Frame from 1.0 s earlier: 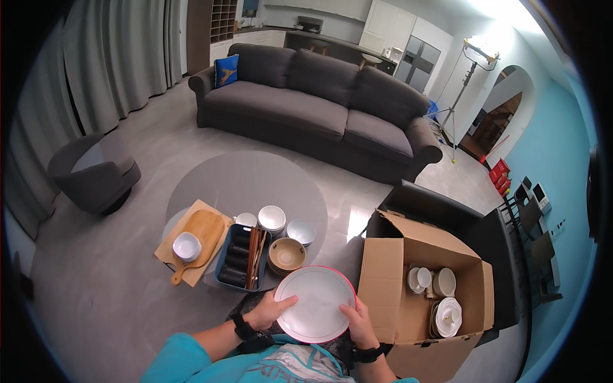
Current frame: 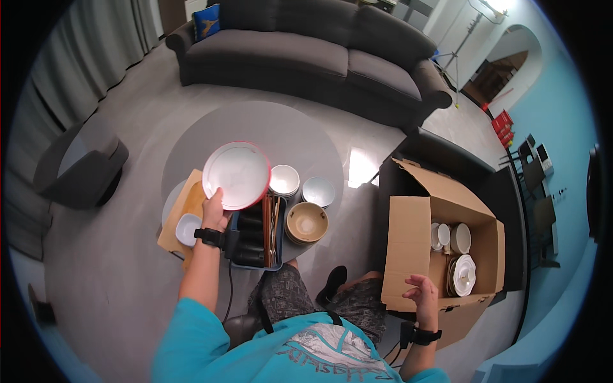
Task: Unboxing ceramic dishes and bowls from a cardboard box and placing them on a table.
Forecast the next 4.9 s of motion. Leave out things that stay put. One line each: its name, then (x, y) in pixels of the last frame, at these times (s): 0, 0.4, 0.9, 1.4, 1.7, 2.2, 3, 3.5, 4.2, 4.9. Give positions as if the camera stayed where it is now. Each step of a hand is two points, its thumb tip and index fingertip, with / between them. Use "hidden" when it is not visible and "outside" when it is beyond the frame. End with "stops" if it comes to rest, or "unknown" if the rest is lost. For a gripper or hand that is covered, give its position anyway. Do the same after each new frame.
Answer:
red-rimmed white plate: (237, 175) (231, 161) (235, 161) (241, 157) stops
large white cup with handle: (443, 235) (443, 235) (443, 235) (443, 235) (443, 235) (443, 235) (443, 235) (442, 242) (469, 248) (357, 294)
white saucer: (436, 237) (436, 237) (436, 237) (436, 237) (436, 237) (436, 237) (436, 237) (435, 244) (458, 251) (375, 286)
clear square glass plate: hidden hidden hidden hidden hidden (435, 237) (435, 237) (434, 244) (460, 250) (370, 286)
left hand: (221, 188)/(223, 182) (219, 175)/(219, 172) (223, 172)/(223, 170) (228, 176)/(230, 171) (225, 166)/(222, 170) (222, 200)/(226, 204) (248, 282)/(242, 283) (260, 275)/(255, 276) (374, 272)/(374, 267) (351, 285)/(335, 256)
right hand: (426, 279)/(414, 277) (455, 307)/(442, 308) (452, 314)/(437, 316) (447, 316)/(432, 317) (443, 307)/(430, 308) (464, 242)/(457, 246) (425, 250)/(421, 250) (428, 257)/(427, 253) (463, 266)/(454, 267) (386, 300)/(380, 294)

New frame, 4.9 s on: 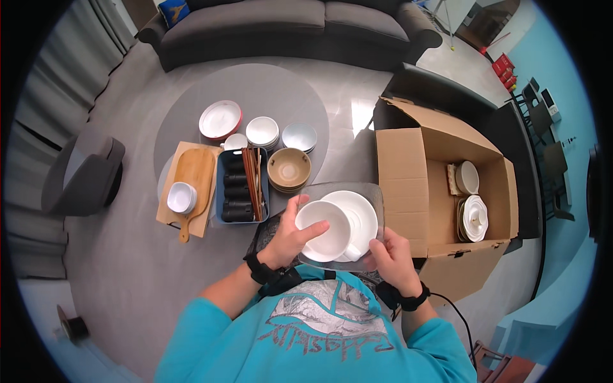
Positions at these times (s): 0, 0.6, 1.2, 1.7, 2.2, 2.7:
large white cup with handle: (323, 231) (326, 229) (308, 256) (298, 265) (305, 260) (303, 268)
white saucer: (349, 222) (351, 211) (345, 247) (337, 245) (343, 258) (335, 259)
clear square glass plate: (343, 222) (342, 208) (344, 236) (344, 236) (350, 240) (341, 236)
left hand: (326, 224)/(310, 196) (317, 212)/(310, 193) (293, 241)/(299, 235) (289, 245)/(304, 241) (300, 260)/(310, 241) (301, 264)/(317, 249)
right hand: (374, 241)/(367, 235) (375, 239)/(381, 204) (378, 262)/(374, 227) (382, 265)/(382, 229) (385, 265)/(384, 230) (385, 260)/(382, 225)

